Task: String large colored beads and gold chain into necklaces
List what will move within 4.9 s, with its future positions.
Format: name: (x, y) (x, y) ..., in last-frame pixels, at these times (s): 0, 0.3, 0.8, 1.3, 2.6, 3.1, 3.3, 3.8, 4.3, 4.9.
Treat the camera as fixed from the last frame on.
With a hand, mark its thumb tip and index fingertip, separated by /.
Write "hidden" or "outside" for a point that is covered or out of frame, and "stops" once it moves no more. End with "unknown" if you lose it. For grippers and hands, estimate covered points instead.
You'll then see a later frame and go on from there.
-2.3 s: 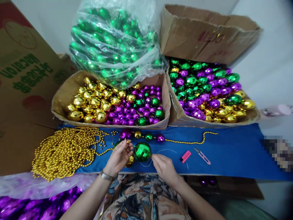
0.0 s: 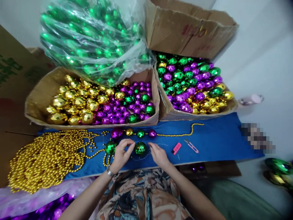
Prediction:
large purple faceted bead: hidden hidden hidden hidden hidden hidden hidden (58, 174) (98, 157) (111, 163)
long threaded needle: (136, 144) (141, 140) (179, 128) (238, 121) (167, 127) (158, 135) (152, 138) (113, 169) (118, 165) (125, 165)
left hand: (134, 146)/(132, 144) (139, 142)/(137, 139) (154, 157)/(157, 149) (143, 156)/(149, 146) unknown
right hand: (151, 148)/(147, 144) (145, 146)/(141, 146) (175, 136)/(168, 138) (235, 121)/(227, 121) (168, 143)/(163, 140) (160, 152)/(155, 149) (156, 154)/(150, 151) (128, 178)/(122, 178) (131, 175)/(127, 175) (131, 171)/(128, 170)

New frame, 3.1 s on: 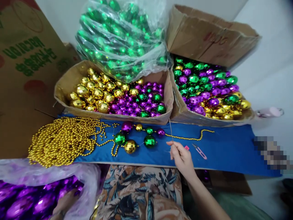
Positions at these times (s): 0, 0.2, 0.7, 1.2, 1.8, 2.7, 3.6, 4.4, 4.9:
large purple faceted bead: hidden hidden (78, 149) (113, 141) (124, 148) (125, 149) stops
long threaded needle: (171, 130) (165, 132) (125, 156) (129, 154) (135, 155) (135, 156) stops
right hand: (172, 147)/(166, 143) (167, 148)/(161, 145) (139, 166)/(132, 165) (141, 164)/(136, 164) (140, 161)/(136, 160) (140, 162)/(137, 162) (143, 162)/(138, 158) (145, 163)/(140, 161) (144, 164)/(138, 162)

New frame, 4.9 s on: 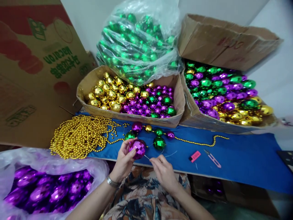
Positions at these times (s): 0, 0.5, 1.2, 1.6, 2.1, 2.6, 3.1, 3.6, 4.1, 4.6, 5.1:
large purple faceted bead: (137, 149) (136, 149) (137, 149) (138, 149) (128, 141) (131, 144) (135, 144) (138, 146) (127, 139) stops
long threaded needle: (146, 157) (146, 157) (146, 157) (147, 157) (147, 153) (149, 150) (149, 151) (149, 152) (146, 152) stops
left hand: (135, 149)/(133, 140) (133, 148)/(132, 141) (135, 149)/(132, 140) (136, 149)/(133, 140) (130, 144)/(124, 134) (135, 150)/(133, 137) (136, 154)/(143, 146) (139, 155)/(148, 147) (122, 134)/(124, 131) stops
right hand: (154, 163)/(149, 161) (154, 163)/(148, 162) (154, 164)/(149, 162) (154, 164)/(149, 161) (160, 161)/(155, 160) (165, 157)/(159, 154) (160, 154)/(155, 153) (156, 154)/(153, 154) (161, 161)/(156, 159) stops

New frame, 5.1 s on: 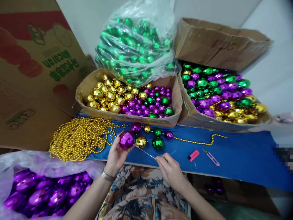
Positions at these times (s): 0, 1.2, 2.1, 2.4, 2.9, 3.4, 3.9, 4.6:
large purple faceted bead: (126, 140) (145, 151) (148, 153) (166, 156) (172, 153) (179, 159) (162, 149) hidden
long threaded needle: (145, 152) (153, 157) (156, 158) (160, 153) (173, 146) (186, 132) (238, 130) (286, 128)
left hand: (120, 136)/(122, 133) (118, 136)/(118, 137) (138, 144)/(138, 142) (159, 152)/(160, 151) (173, 147)/(175, 144) (179, 167)/(185, 153) (165, 155)/(165, 143) (155, 144)/(160, 137)
right hand: (160, 162)/(155, 161) (156, 160)/(152, 160) (160, 161)/(156, 161) (173, 160)/(170, 156) (174, 153)/(169, 149) (188, 147)/(181, 145) (236, 139)/(228, 138) (266, 135)/(256, 134)

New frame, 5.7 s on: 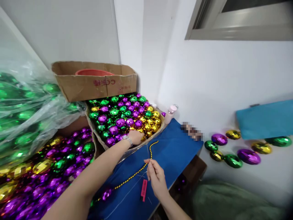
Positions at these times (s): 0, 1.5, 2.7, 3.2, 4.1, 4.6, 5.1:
large gold faceted bead: hidden (57, 200) outside outside outside outside outside
long threaded needle: (148, 152) (86, 215) outside (85, 215) outside outside outside
left hand: (140, 139)/(142, 137) (57, 200)/(53, 188) outside/(56, 219) outside outside outside outside
right hand: (150, 163)/(144, 162) outside outside outside outside outside outside

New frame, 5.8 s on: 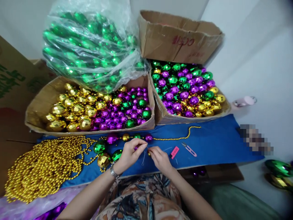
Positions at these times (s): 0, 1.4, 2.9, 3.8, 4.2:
medium green faceted bead: hidden hidden (133, 128) (141, 137) (140, 139)
long threaded needle: (147, 147) (199, 130) (149, 136) (151, 144) (151, 147)
left hand: (146, 145)/(147, 146) (130, 106)/(130, 107) (132, 130)/(134, 121) (144, 142)/(143, 128) (144, 146)/(141, 131)
right hand: (152, 152)/(148, 150) (193, 144)/(187, 140) (165, 146)/(158, 143) (160, 151)/(154, 149) (159, 151)/(153, 150)

